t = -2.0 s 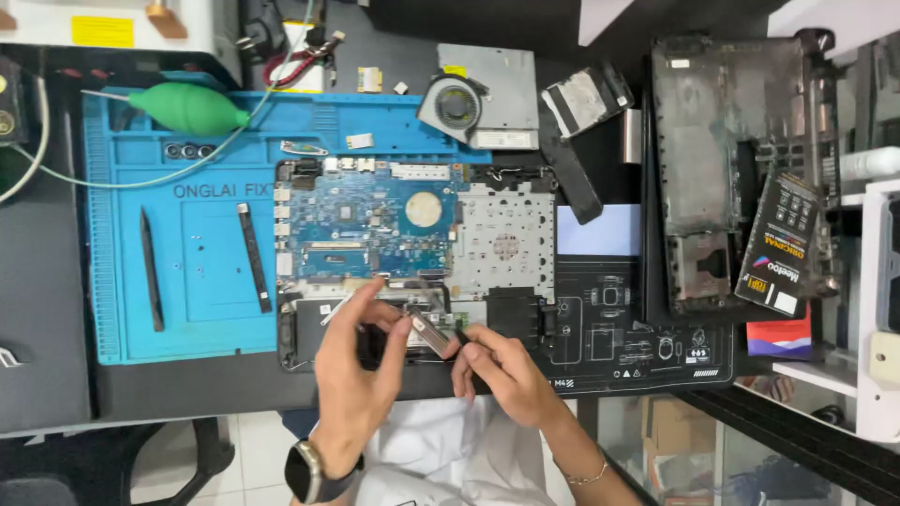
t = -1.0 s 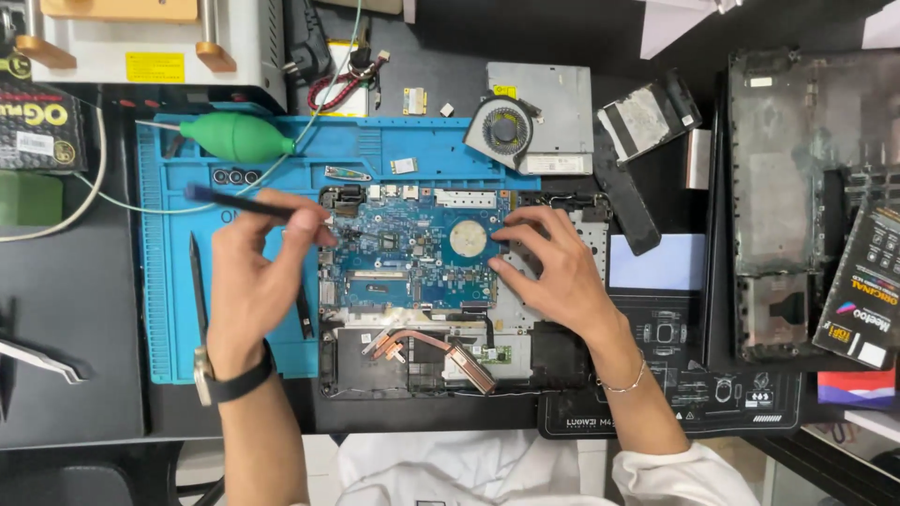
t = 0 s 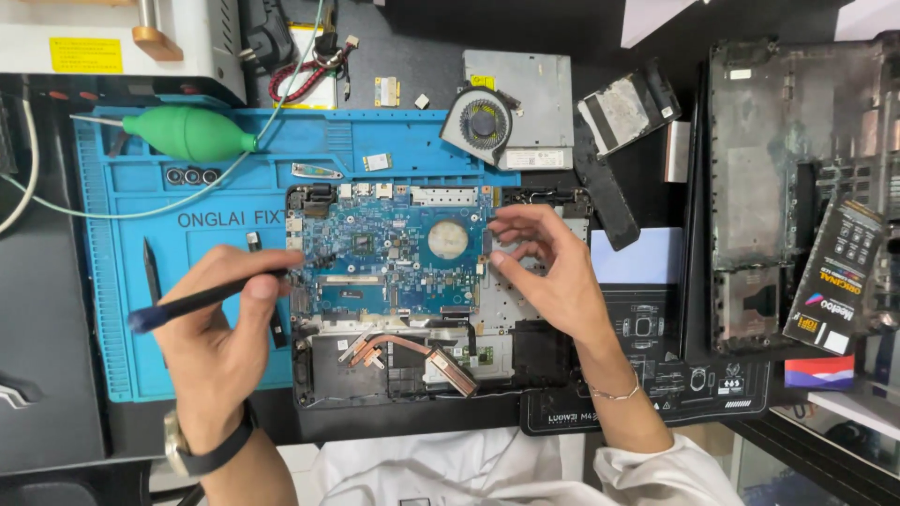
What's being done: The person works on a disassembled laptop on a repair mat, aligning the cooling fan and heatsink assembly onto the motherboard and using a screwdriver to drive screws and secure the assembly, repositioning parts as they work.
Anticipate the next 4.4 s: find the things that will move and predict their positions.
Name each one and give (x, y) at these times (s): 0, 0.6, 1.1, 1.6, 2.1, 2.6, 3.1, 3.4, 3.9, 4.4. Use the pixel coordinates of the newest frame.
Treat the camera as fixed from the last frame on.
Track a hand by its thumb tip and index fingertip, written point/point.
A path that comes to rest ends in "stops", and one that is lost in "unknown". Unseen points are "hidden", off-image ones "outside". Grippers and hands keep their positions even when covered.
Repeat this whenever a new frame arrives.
dark blue-handled screwdriver: (250, 284) (233, 324) (158, 277) (173, 263) (182, 260) (178, 259) (182, 258) (180, 256) (190, 250) (216, 210)
left hand: (275, 269)/(282, 256) (226, 333)/(213, 318) (162, 272)/(157, 260) (180, 255)/(174, 246) (186, 251)/(177, 245) (188, 249)/(179, 244) (191, 250)/(183, 242) (191, 248)/(180, 243) (201, 246)/(189, 248) (250, 204)/(215, 214)

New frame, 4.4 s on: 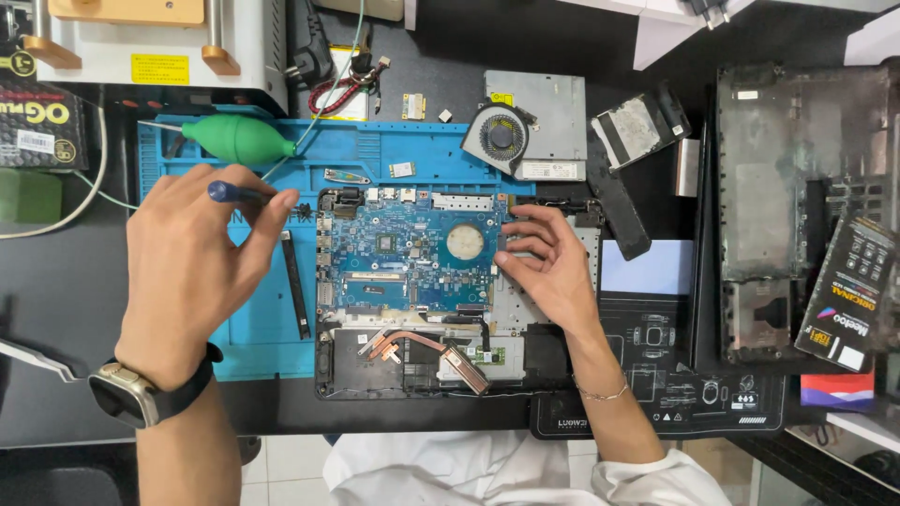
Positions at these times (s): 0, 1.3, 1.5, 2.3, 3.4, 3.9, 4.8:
dark blue-handled screwdriver: (264, 201) (281, 186) (275, 183) (275, 188) (281, 181) (257, 191) (239, 295)
left hand: (294, 197)/(263, 204) (306, 152)/(277, 197) (304, 149)/(283, 190) (269, 178)/(255, 158) (278, 164)/(241, 158) (250, 175)/(216, 181) (223, 352)/(217, 357)
right hand: (499, 260)/(515, 212) (498, 260)/(512, 213) (499, 260)/(513, 214) (499, 264)/(514, 217) (497, 263)/(512, 219) (498, 262)/(512, 220) (525, 229)/(544, 192)

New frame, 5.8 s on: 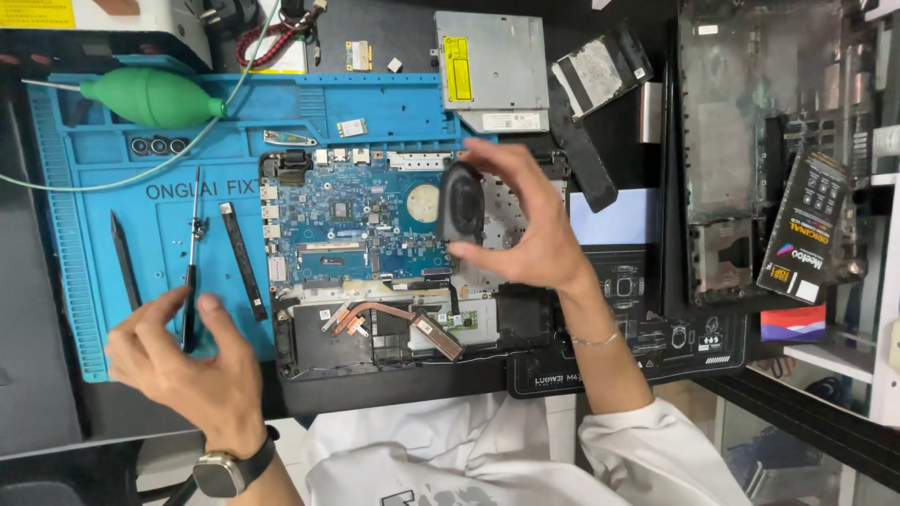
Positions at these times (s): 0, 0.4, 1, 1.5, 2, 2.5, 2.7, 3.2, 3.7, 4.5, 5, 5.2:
laptop cooling fan: (461, 207) (439, 224) (436, 222) (435, 223) (432, 221) (429, 222) stops
left hand: (205, 313)/(187, 311) (283, 293)/(273, 291) (281, 295)/(276, 290) (279, 297)/(274, 292) (377, 304)/(370, 287) (399, 293)/(396, 279) (397, 294)/(396, 280) (380, 300)/(384, 284) (356, 323)/(332, 301) (338, 327)/(330, 317) stops
right hand: (452, 251)/(470, 144) (430, 262)/(433, 176) (429, 263)/(431, 181) (429, 264)/(430, 183) (428, 263)/(424, 194) (427, 261)/(424, 196) (427, 261)/(423, 196) (425, 262)/(422, 196) (429, 263)/(423, 202) stops

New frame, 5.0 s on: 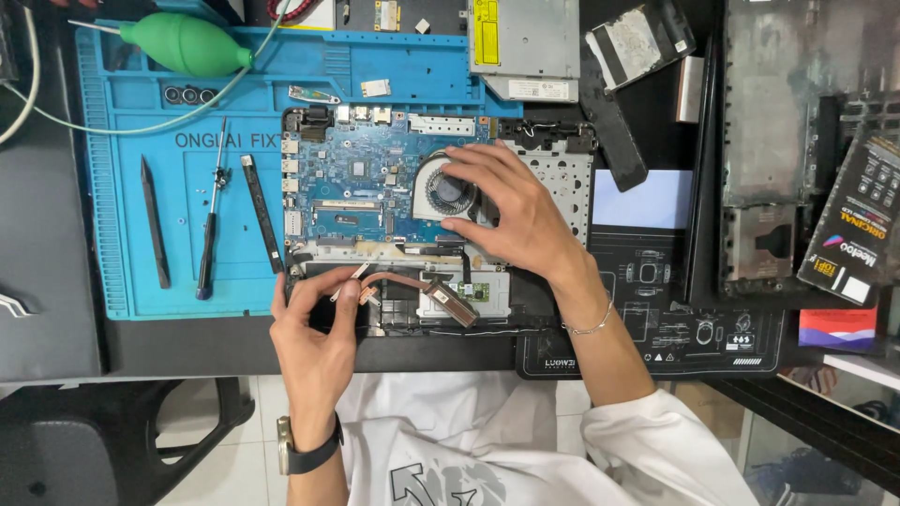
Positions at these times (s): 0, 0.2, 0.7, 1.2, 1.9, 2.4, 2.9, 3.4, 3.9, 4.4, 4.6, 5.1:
copper heatsink with heat pipe: (418, 284) (416, 284) (408, 192) (425, 180) (411, 181) (404, 173) (402, 186) (407, 184) (410, 175) (422, 206) stops
left hand: (356, 285)/(353, 275) (353, 284)/(350, 276) (339, 148)/(342, 136) (382, 136)/(389, 132) (367, 134)/(369, 126) (339, 128)/(349, 112) (316, 133)/(325, 117) (316, 137)/(323, 120) (368, 144)/(370, 121) (414, 174)/(415, 125) (422, 183)/(428, 138) (424, 178)/(428, 144)
right hand: (445, 227)/(446, 169) (445, 226)/(446, 170) (454, 223)/(446, 154) (458, 259)/(431, 166) (430, 274)/(438, 199) (422, 267)/(426, 195) (419, 273)/(419, 199) (420, 273)/(421, 197) (419, 272)/(423, 200) (419, 290)/(421, 229) (416, 298)/(417, 239) (420, 295)/(414, 242)

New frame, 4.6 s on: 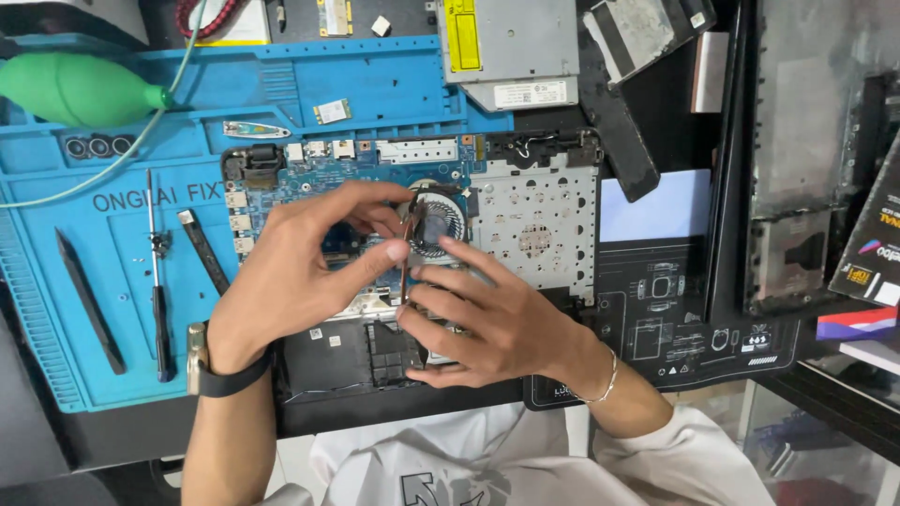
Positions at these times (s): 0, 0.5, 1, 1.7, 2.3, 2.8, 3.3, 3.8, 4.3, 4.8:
copper heatsink with heat pipe: (405, 285) (405, 280) (414, 225) (360, 175) (367, 169) (364, 168) (365, 169) stops
left hand: (402, 251)/(403, 193) (403, 242)/(405, 196) (356, 192)/(340, 165) (313, 220)/(314, 228) (325, 206)/(298, 218) (313, 223)/(299, 207) (313, 227)/(296, 207) stops
right hand: (407, 372)/(402, 316) (412, 366)/(399, 314) (488, 314)/(468, 221) (467, 182)/(459, 136) (463, 182)/(450, 144) (464, 181)/(451, 143) (460, 195)/(451, 145) (450, 285)/(449, 200) (450, 281)/(450, 204) (459, 266)/(461, 203)

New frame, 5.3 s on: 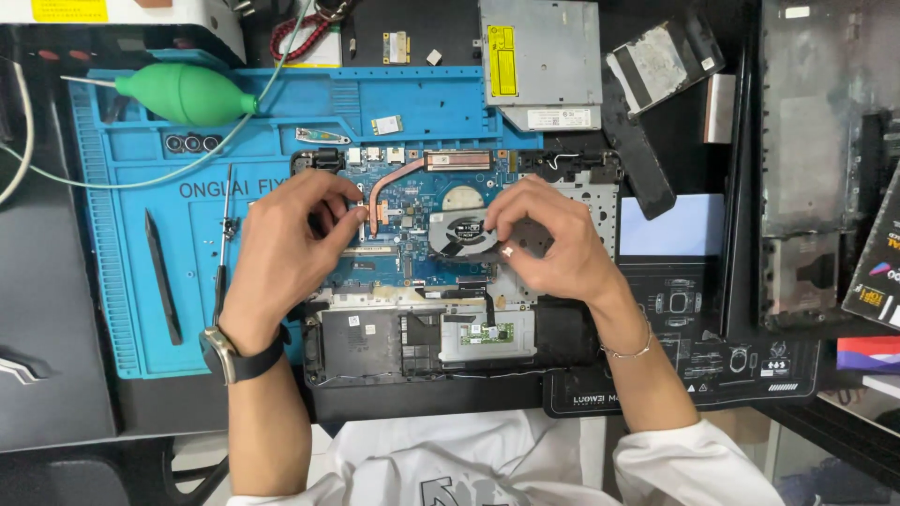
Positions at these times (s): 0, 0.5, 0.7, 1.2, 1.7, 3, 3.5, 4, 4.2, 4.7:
laptop cooling fan: (464, 233) (456, 222) (457, 222) (457, 224) (457, 225) (450, 212) (483, 192) (498, 194) stops
right hand: (507, 244)/(510, 234) (510, 249)/(493, 234) (478, 273)/(474, 189) (472, 263)/(471, 183) (468, 264)/(468, 180) (471, 189)/(475, 137) (522, 190)/(537, 170) (534, 202)/(548, 188) stops

